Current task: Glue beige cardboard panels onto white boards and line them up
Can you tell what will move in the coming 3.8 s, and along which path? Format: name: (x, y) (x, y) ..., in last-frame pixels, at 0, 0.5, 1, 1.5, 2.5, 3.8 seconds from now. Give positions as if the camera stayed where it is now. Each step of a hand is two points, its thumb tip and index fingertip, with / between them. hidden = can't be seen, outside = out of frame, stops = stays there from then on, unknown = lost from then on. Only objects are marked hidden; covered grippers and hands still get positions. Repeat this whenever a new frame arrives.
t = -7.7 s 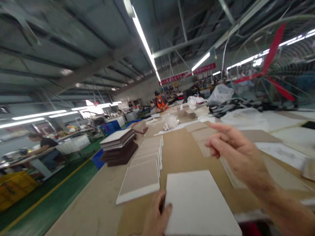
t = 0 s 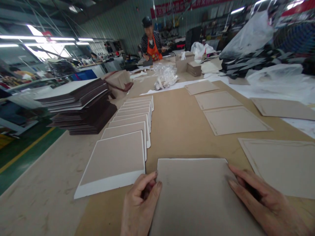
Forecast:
beige cardboard panel: (196, 199) (196, 196) (194, 196) (196, 200) (202, 197) (215, 234)
white board: (194, 197) (194, 197) (194, 197) (194, 197) (194, 197) outside
left hand: (160, 183)/(159, 175) (162, 182)/(157, 176) (163, 183)/(157, 176) (163, 183)/(160, 175) (193, 222)/(184, 189) (153, 222)/(142, 186)
right hand: (231, 183)/(227, 167) (232, 179)/(225, 168) (230, 179)/(224, 169) (227, 183)/(221, 170) (232, 181)/(226, 169) (255, 195)/(225, 164)

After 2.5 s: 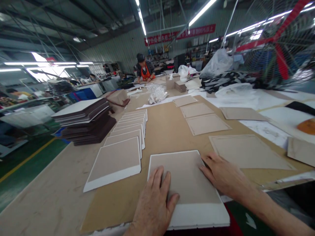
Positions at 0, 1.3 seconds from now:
beige cardboard panel: (181, 177) (181, 185)
white board: (183, 187) (181, 199)
left hand: (174, 194)/(169, 173) (145, 185)/(138, 168)
right hand: (200, 163)/(198, 158) (195, 156)/(189, 148)

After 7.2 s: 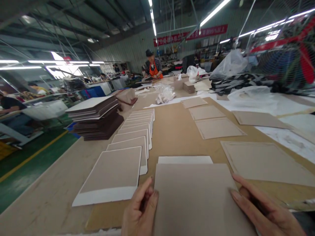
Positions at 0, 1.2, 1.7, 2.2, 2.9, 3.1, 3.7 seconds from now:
beige cardboard panel: (198, 199) (188, 180) (187, 181) (187, 181) (190, 187) (190, 185) (192, 184)
white board: (185, 161) (185, 161) (185, 161) (185, 161) (185, 161) (185, 161) (195, 197)
left hand: (157, 192)/(153, 180) (161, 173)/(159, 169) unknown
right hand: (234, 197)/(228, 179) (215, 177)/(212, 166) (213, 173)/(210, 164) (212, 174)/(210, 165) (211, 183)/(191, 172) (216, 182)/(197, 171) (208, 162)/(208, 162)

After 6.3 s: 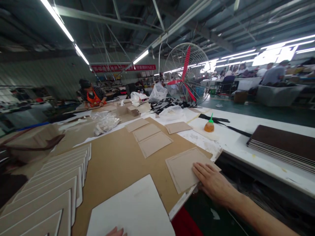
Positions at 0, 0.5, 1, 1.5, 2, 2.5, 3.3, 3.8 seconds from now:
beige cardboard panel: (190, 168) (171, 180) (138, 200) outside outside (134, 231) (139, 225) (138, 226)

